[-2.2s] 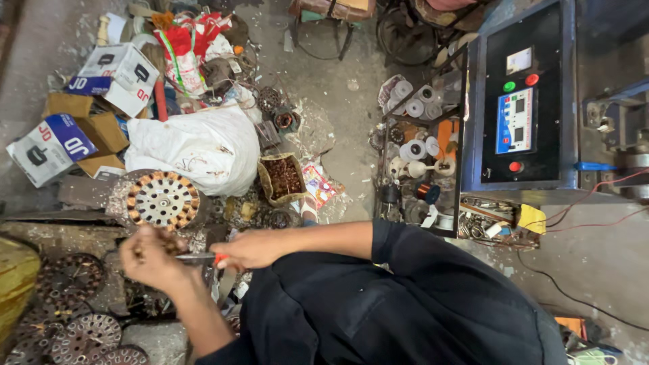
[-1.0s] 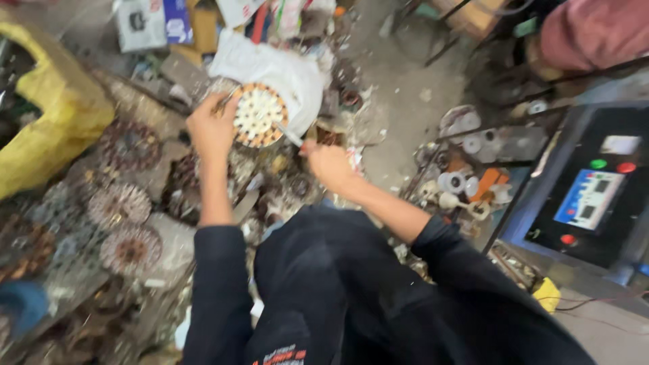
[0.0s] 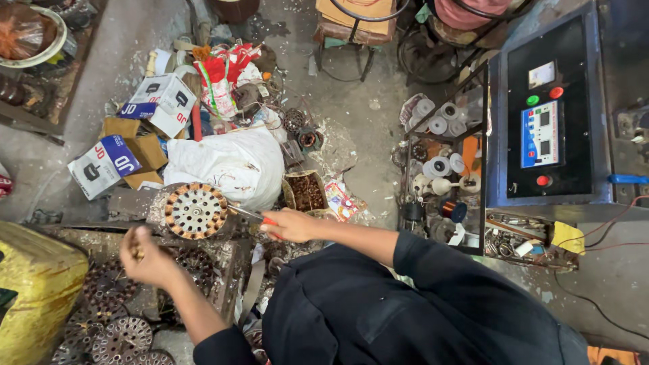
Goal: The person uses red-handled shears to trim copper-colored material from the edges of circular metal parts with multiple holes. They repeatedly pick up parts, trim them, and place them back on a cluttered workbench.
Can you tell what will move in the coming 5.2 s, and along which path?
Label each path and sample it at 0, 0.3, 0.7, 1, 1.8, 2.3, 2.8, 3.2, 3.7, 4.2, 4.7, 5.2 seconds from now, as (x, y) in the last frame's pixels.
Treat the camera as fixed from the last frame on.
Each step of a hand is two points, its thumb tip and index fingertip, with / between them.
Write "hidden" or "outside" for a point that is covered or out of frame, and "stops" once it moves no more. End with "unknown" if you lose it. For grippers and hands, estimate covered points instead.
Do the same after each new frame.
red-handled pliers: (260, 218) (248, 238) (239, 257) (252, 234) (253, 216) (249, 220) (263, 217) (235, 261) (255, 226) (248, 212) (244, 218) (224, 281)
round perforated stator with copper coils: (196, 210) (196, 210) (196, 210) (196, 210) (206, 204) (209, 209) (195, 209) (195, 209) (195, 208) (201, 206) (195, 212) (188, 225)
handful of copper coil scraps: (137, 250) (180, 249) (206, 245) (139, 249) (169, 218) (176, 228) (132, 253) (196, 250) (145, 230) (168, 225) (163, 240) (187, 293)
left hand: (142, 226)/(136, 228) (140, 250)/(151, 236) (176, 229)/(183, 228) (136, 226)/(138, 229) (186, 204)/(172, 200) (187, 211)/(173, 208) (135, 229)/(129, 230) (168, 246)/(172, 240) (155, 211)/(141, 211) (182, 214)/(165, 206) (173, 225)/(154, 223) (163, 297)/(165, 285)
right hand: (261, 228)/(268, 229) (251, 248)/(258, 248) (252, 266)/(251, 255) (262, 243)/(263, 237) (260, 225)/(260, 226) (253, 229)/(257, 221) (263, 221)/(269, 223) (243, 267)/(245, 258) (262, 235)/(266, 226) (259, 220)/(269, 211) (248, 228)/(253, 226) (233, 291)/(236, 282)

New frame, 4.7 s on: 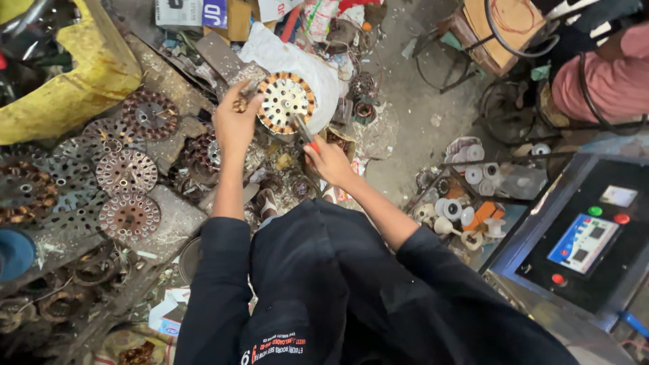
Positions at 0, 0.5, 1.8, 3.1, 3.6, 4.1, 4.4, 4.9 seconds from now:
red-handled pliers: (308, 139) (263, 178) (321, 187) (325, 135) (319, 129) (315, 146) (310, 130) (328, 138)
round perforated stator with copper coils: (285, 102) (275, 108) (275, 108) (275, 95) (272, 98) (285, 102) (282, 96) (293, 94)
handful of copper coil scraps: (239, 104) (229, 164) hidden hidden hidden hidden hidden hidden
left hand: (257, 98)/(241, 84) (210, 153)/(216, 144) (133, 342)/(137, 320) (265, 57)/(252, 44) (269, 65)/(265, 63) (281, 68)/(278, 63) (280, 63)/(276, 60) (292, 71)/(295, 58)
right hand: (307, 149)/(309, 151) (266, 191)/(271, 186) (327, 197)/(329, 196) (328, 144)/(334, 140) (323, 138)/(333, 135) (312, 150)/(308, 152) (313, 135)/(316, 132) (319, 147)/(319, 152)

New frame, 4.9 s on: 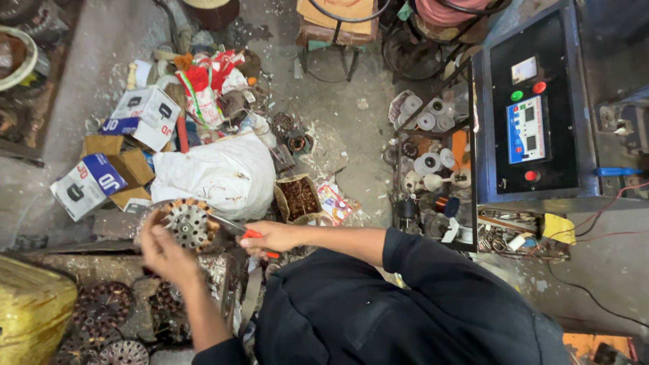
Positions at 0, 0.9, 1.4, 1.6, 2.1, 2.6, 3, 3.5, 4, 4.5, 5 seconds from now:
red-handled pliers: (244, 231) (252, 244) (238, 244) (240, 243) (228, 243) (238, 237) (202, 254) (236, 244) (236, 249) (231, 249) (230, 242)
round perforated stator with copper coils: (189, 224) (174, 238) (167, 237) (181, 234) (179, 234) (154, 242) (154, 242) (155, 237) (163, 237) (169, 234) (180, 226)
small bunch of copper coil scraps: hidden hidden (137, 228) (140, 230) (146, 233) (126, 249) (118, 245) (109, 240) (139, 227) (143, 227) (143, 230)
left hand: (161, 221)/(157, 207) (101, 239)/(100, 231) (151, 211)/(141, 213) (161, 208)/(156, 213) (151, 213)/(146, 216) (122, 226)/(121, 231) (154, 228)/(169, 231) (111, 221)/(115, 224) (155, 208)/(142, 211) (155, 209)/(150, 213) (151, 212)/(146, 214)
right hand: (241, 245)/(246, 247) (253, 253)/(253, 250) (244, 251)/(249, 244) (249, 250)/(250, 245) (230, 251)/(232, 243) (235, 244)/(240, 250) (206, 261)/(207, 262) (242, 253)/(247, 247) (241, 257)/(249, 250) (234, 257)/(243, 258) (228, 249)/(236, 245)

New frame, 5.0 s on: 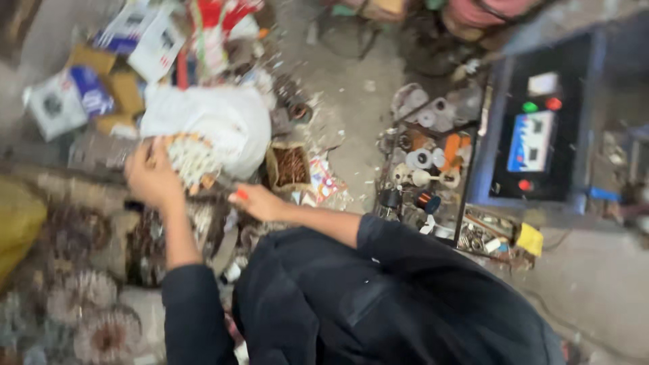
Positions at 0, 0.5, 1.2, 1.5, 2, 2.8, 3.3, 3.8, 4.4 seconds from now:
red-handled pliers: (234, 191) (248, 184) (253, 201) (247, 198) (242, 196) (228, 181) (240, 178) (222, 198) (244, 196)
round perforated stator with copper coils: (190, 162) (181, 163) (181, 163) (174, 164) (181, 161) stops
small bunch of copper coil scraps: (150, 159) (121, 180) (135, 146) (139, 136) (153, 143) (151, 153) (134, 170) (157, 172) (152, 143)
left hand: (161, 141)/(154, 143) (120, 154)/(120, 158) (98, 140)/(110, 142) (166, 130)/(143, 132) (177, 136)/(159, 139) (166, 139)/(154, 147) (100, 155)/(121, 161) (119, 150)/(142, 170) (175, 132)/(155, 128)
right hand: (231, 197)/(239, 195) (244, 193)/(248, 197) (249, 202)/(249, 203) (251, 206)/(252, 204) (244, 204)/(248, 201) (233, 192)/(234, 184) (241, 189)/(241, 196) (233, 210)/(233, 202) (247, 204)/(254, 201)

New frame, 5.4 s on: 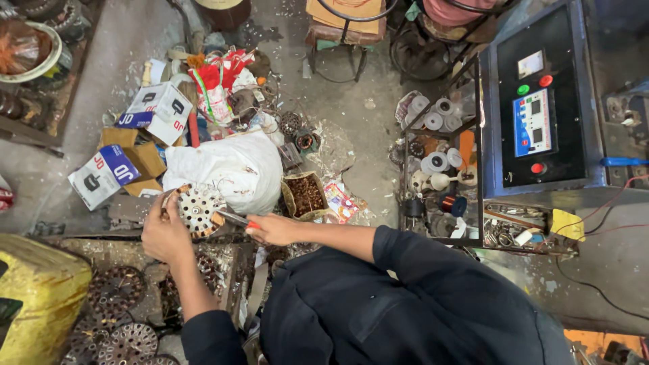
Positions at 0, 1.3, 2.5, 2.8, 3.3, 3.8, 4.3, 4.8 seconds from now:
red-handled pliers: (244, 221) (274, 225) (271, 226) (262, 220) (255, 212) (256, 212) (248, 221) (239, 217)
round perforated stator with copper coils: (198, 210) (195, 210) (194, 211) (176, 212) (186, 208) (195, 212) stops
small bunch of copper coil scraps: (165, 210) (133, 234) (157, 204) (145, 222) (153, 218) (163, 218) stops
left hand: (174, 198)/(164, 197) (135, 205)/(139, 218) (174, 191)/(157, 188) (152, 208)/(140, 209) (162, 204)/(148, 204) (174, 201)/(163, 199) (170, 204)/(159, 202) (170, 205)/(159, 204)
right hand: (247, 231)/(252, 230) (274, 232)/(274, 234) (272, 233)/(274, 234) (265, 228)/(265, 227) (258, 219)/(263, 213) (261, 220)/(261, 215) (248, 222)/(248, 233) (241, 226)/(245, 221)

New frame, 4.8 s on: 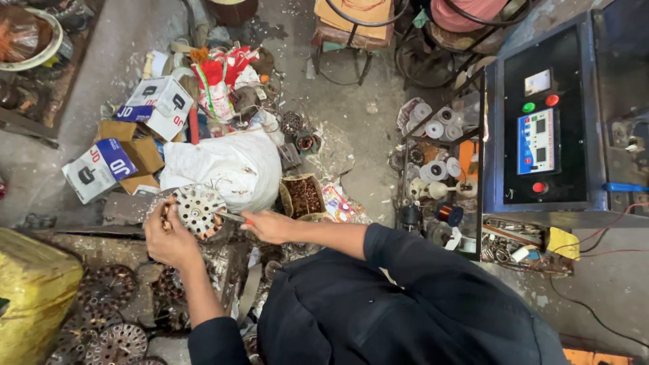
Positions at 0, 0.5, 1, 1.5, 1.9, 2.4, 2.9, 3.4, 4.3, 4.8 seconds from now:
red-handled pliers: (241, 219) (247, 218) (245, 214) (250, 218) (260, 222) (255, 196) (239, 195) (238, 188) (241, 194) (248, 194)
round perforated stator with copper coils: (198, 211) (202, 207) (197, 204) (189, 209) (184, 212) (196, 203) (195, 204) (195, 206) (193, 210) (192, 210)
small bunch of copper coil scraps: (165, 220) (169, 216) (167, 213) (160, 223) (154, 218) (164, 216) (169, 231) (175, 237) (166, 238) (152, 256)
single copper coil piece: hidden hidden hidden (227, 209) (239, 214) (236, 179) (219, 178) (218, 172) (220, 176) (228, 178)
left hand: (173, 206)/(162, 204) (176, 203)/(164, 201) (176, 206)/(162, 203) (167, 209)/(152, 207) (162, 218)/(145, 212) (172, 207)/(159, 203) (174, 218)/(161, 216) (180, 225)/(167, 226) (176, 225)/(160, 224) (154, 236)/(144, 236)
right hand: (243, 228)/(247, 223) (248, 227)/(254, 229) (243, 225)/(254, 230) (247, 223)/(248, 224) (258, 230)/(254, 224) (250, 205)/(248, 202) (234, 203)/(238, 200) (235, 199)/(240, 195) (237, 202)/(242, 201) (244, 202)/(240, 203)

